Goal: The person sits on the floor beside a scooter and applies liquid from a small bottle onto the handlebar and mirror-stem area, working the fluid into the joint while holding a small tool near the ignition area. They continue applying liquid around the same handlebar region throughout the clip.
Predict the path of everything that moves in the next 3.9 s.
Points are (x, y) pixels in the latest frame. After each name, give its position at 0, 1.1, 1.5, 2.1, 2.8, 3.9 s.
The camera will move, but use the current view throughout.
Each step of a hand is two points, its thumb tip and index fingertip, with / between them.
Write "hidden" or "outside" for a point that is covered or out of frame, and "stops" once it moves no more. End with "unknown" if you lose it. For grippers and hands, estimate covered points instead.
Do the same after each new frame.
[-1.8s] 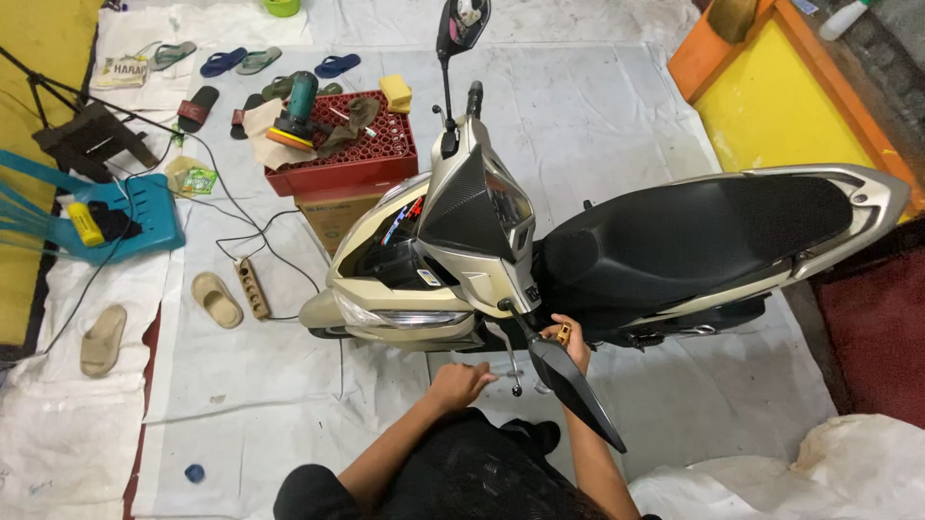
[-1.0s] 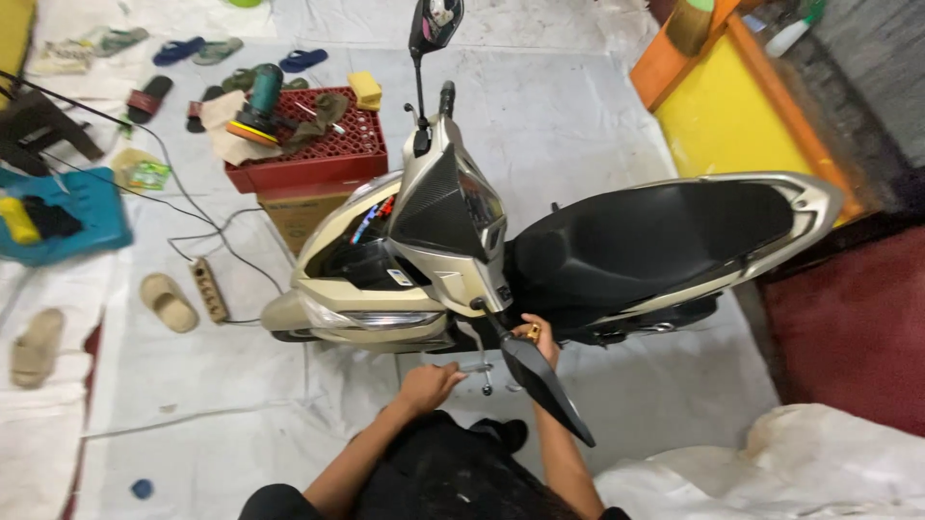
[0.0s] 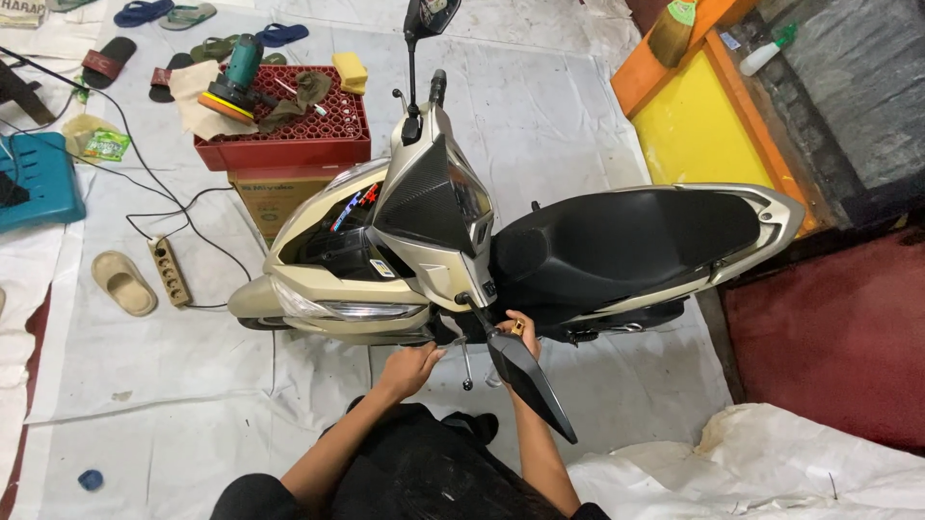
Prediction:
small gray detailing brush: (449, 345) (451, 362) (452, 361) (458, 338) (459, 361) (444, 344)
left hand: (443, 351)/(432, 356) (445, 370)/(435, 368) (444, 364)/(433, 364) (450, 343)/(438, 347) (453, 365)/(441, 361) (447, 348)/(436, 354)

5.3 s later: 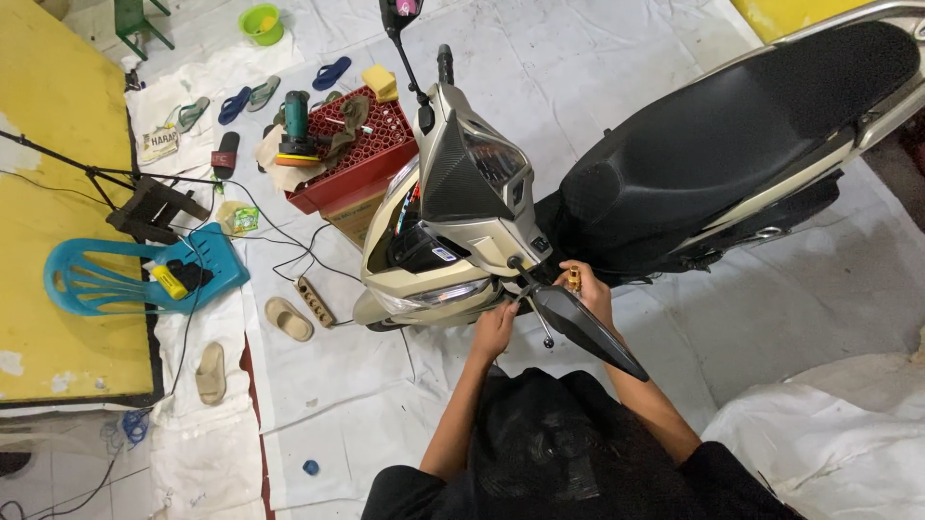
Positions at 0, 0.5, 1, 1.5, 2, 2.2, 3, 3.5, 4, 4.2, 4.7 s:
small gray detailing brush: (519, 299) (516, 304) (521, 313) (523, 308) (513, 310) (534, 318) (530, 309) (531, 311) (515, 308) (515, 307) (522, 312)
left hand: (516, 304)/(510, 316) (515, 309)/(510, 319) (524, 315)/(516, 325) (521, 314)/(519, 320) (512, 316)/(506, 326) (532, 324)/(525, 329) (528, 314)/(525, 324) (529, 317)/(530, 325) (516, 315)/(510, 328) (513, 314)/(509, 322) (521, 317)/(514, 323)

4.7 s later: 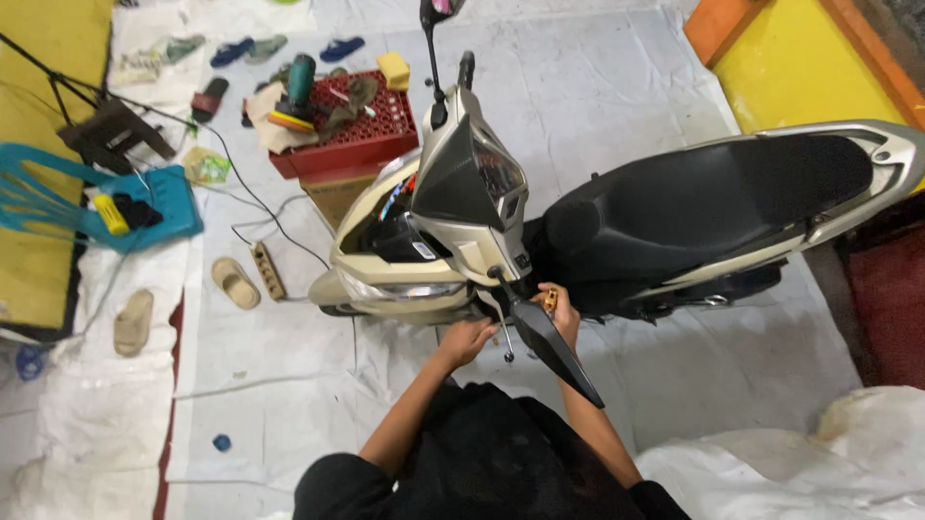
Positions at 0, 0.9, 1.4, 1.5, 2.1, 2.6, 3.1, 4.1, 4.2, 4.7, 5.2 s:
small gray detailing brush: (496, 324) (501, 335) (501, 330) (499, 329) (495, 322) (499, 333) (483, 308) (494, 333) (497, 334) (474, 311) (482, 319)
left hand: (495, 328)/(485, 333) (494, 338)/(487, 345) (490, 333)/(482, 334) (488, 332)/(479, 330) (484, 328)/(476, 333) (489, 338)/(484, 342) (480, 311)/(473, 320) (489, 330)/(484, 338) (492, 337)/(484, 342) (474, 318)/(465, 324) (483, 325)/(478, 331)

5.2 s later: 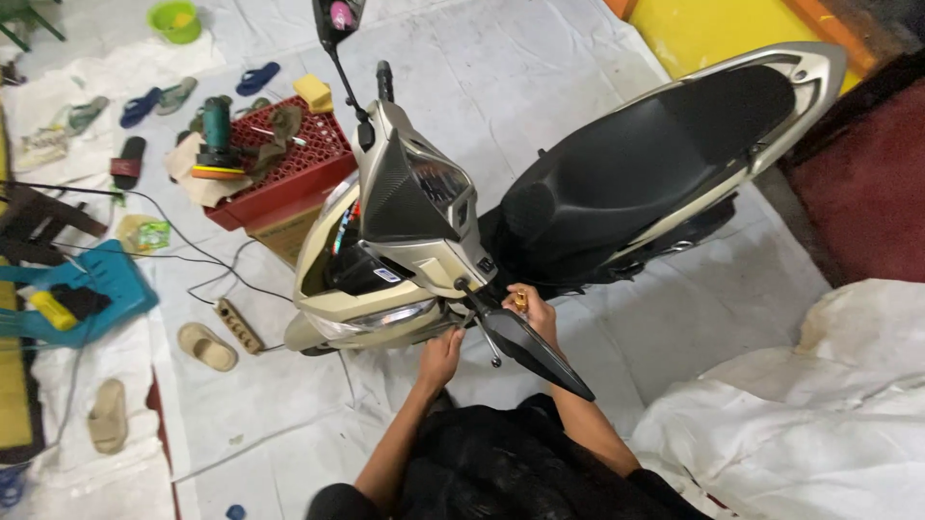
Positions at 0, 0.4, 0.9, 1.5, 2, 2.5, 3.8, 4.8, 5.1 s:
small gray detailing brush: (461, 326) (463, 329) (476, 335) (457, 314) (463, 320) (467, 322) (468, 317) (448, 306) (457, 318)
left hand: (463, 332)/(460, 339) (460, 328)/(457, 335) (469, 340)/(467, 347) (454, 324)/(453, 333) (460, 330)/(458, 340) (461, 333)/(457, 342) (463, 327)/(466, 340) (442, 320)/(448, 328) (449, 327)/(445, 341)

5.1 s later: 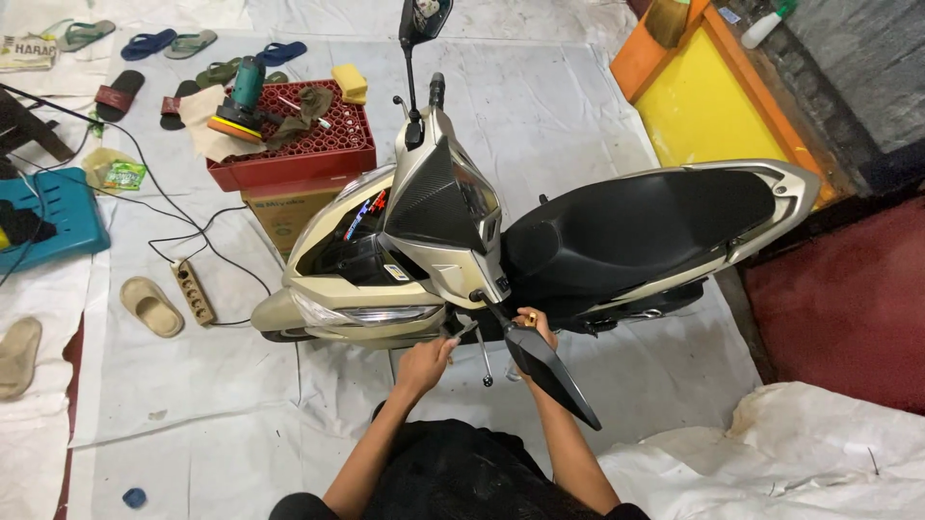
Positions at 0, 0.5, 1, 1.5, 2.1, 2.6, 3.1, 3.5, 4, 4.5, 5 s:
small gray detailing brush: (461, 334) (449, 322) (445, 323) (449, 333) (463, 350) (464, 340) (465, 340) (469, 349) (473, 343) (470, 348) (463, 338)
left hand: (454, 341)/(443, 354) (444, 330)/(437, 338) (438, 331)/(428, 339) (447, 339)/(438, 349) (462, 355)/(455, 360) (462, 355)/(454, 353) (462, 353)/(457, 360) (469, 362)/(457, 359) (466, 350)/(454, 353) (461, 353)/(451, 353) (454, 351)/(445, 348)

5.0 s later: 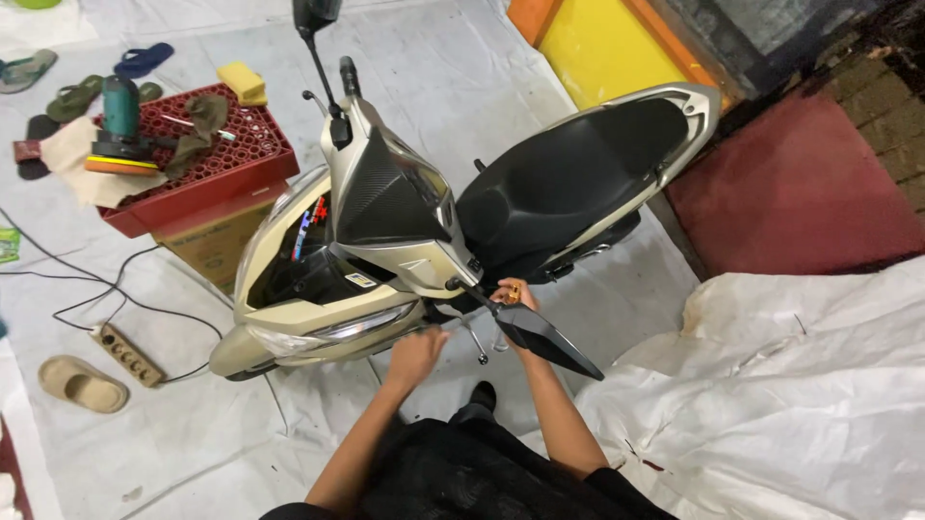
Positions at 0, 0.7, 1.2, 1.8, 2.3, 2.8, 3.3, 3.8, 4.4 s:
small clear spray bottle with gold cap: (512, 299) (511, 294) (636, 289) (749, 358) (515, 288) (488, 295) (498, 298) (496, 293) (502, 304)
small gray detailing brush: (455, 324) (457, 334) (436, 328) hidden hidden (432, 326) (438, 328) stops
left hand: (450, 338)/(440, 338) (453, 343)/(444, 348) (437, 336)/(432, 346) (424, 340)/(411, 353) (428, 329)/(421, 339) (430, 331)/(424, 342) (436, 334)/(428, 342) (440, 344)/(428, 350) (435, 340)/(424, 352)
right hand: (496, 296)/(501, 282) (490, 292)/(494, 280) (677, 290)/(657, 290) (800, 365)/(805, 394) (516, 263)/(504, 262) (471, 286)/(464, 282) (490, 277)/(478, 271) (498, 275)/(481, 266) (511, 276)/(499, 265)

